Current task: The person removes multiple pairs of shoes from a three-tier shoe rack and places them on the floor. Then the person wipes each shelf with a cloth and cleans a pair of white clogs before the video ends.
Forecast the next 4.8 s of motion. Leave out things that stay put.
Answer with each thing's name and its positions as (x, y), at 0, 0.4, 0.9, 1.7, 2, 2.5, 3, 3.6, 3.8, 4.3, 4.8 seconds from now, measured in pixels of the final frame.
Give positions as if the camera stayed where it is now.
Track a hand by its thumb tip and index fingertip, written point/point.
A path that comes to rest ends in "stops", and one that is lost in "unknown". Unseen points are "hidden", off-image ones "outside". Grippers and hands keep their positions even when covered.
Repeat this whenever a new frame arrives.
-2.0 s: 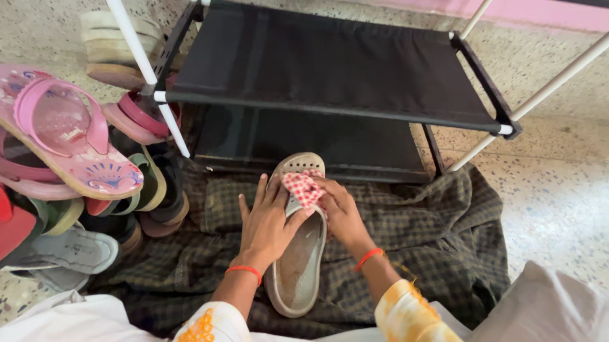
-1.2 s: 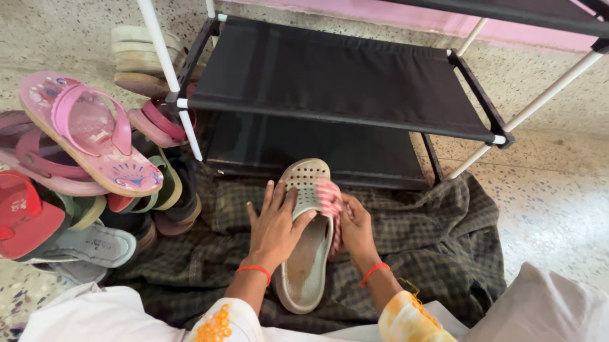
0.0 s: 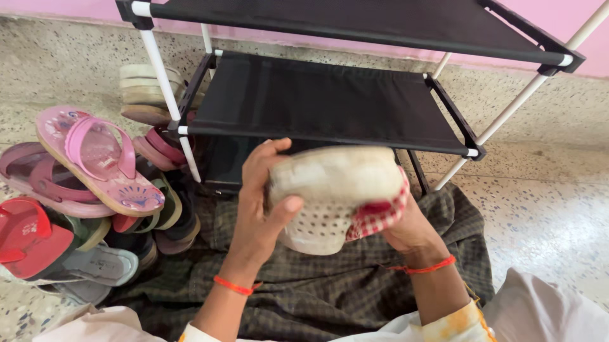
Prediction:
white perforated clog: (328, 195) (343, 221) (312, 242) (302, 249) (299, 248) (299, 251) (297, 241) (288, 241) (281, 243) (286, 239) (283, 238)
red and white checkered cloth: (381, 214) (401, 202) (348, 197) (321, 191) (302, 206) (289, 195) (302, 197) (339, 174) (323, 212) (349, 210) (329, 208)
left hand: (292, 195)/(298, 165) (284, 198)/(314, 197) (309, 216)/(268, 185) (303, 250)/(294, 214) (299, 249)/(289, 217) (303, 249)/(293, 212) (301, 251)/(286, 212) (283, 232)/(309, 223) (297, 237)/(306, 213) (310, 253)/(297, 207) (306, 240)/(296, 202)
right hand: (355, 199)/(350, 163) (360, 235)/(360, 190) (337, 200)/(336, 195) (320, 216)/(313, 210) (304, 219)/(303, 224) (299, 214)/(295, 188) (309, 204)/(306, 185) (344, 183)/(340, 168) (337, 221)/(327, 195) (352, 218)/(352, 193) (339, 216)/(333, 199)

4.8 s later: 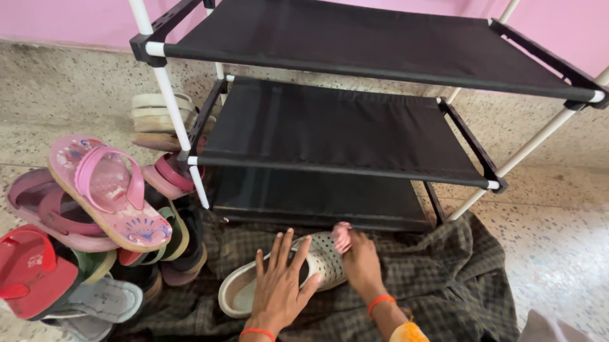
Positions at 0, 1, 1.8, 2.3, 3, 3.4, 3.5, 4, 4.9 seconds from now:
red and white checkered cloth: (342, 237) (327, 244) (329, 242) (327, 235) (325, 242) (334, 243) (320, 240) (358, 235) (332, 235)
left hand: (318, 276)/(307, 234) (318, 276)/(302, 232) (318, 278)/(303, 231) (320, 276)/(303, 232) (324, 290)/(300, 230) stops
right hand: (352, 248)/(346, 229) (325, 249)/(312, 230) (325, 258)/(324, 241) (338, 250)/(334, 222) (337, 252)/(331, 233) (336, 251)/(335, 237) (324, 252)/(321, 245) (369, 241)/(362, 223) (342, 241)/(339, 226)

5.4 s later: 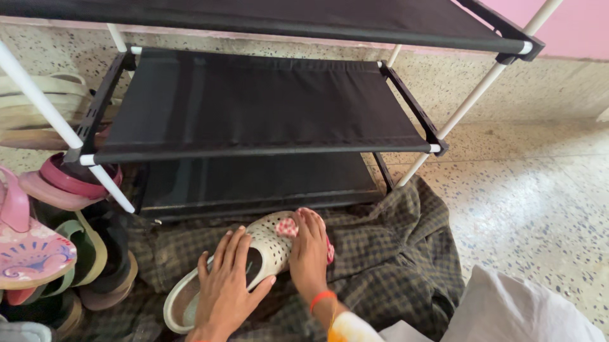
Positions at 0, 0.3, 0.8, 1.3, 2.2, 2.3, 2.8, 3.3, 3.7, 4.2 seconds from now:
red and white checkered cloth: (290, 228) (287, 222) (256, 237) (275, 232) (260, 233) (246, 234) (252, 237) (277, 246) (257, 222) (279, 252)
right hand: (299, 237)/(296, 216) (297, 222)/(293, 210) (258, 242)/(255, 236) (278, 243)/(286, 222) (270, 242)/(268, 231) (257, 238)/(253, 224) (269, 241)/(253, 227) (287, 236)/(279, 228) (264, 225)/(255, 212) (290, 268)/(281, 244)

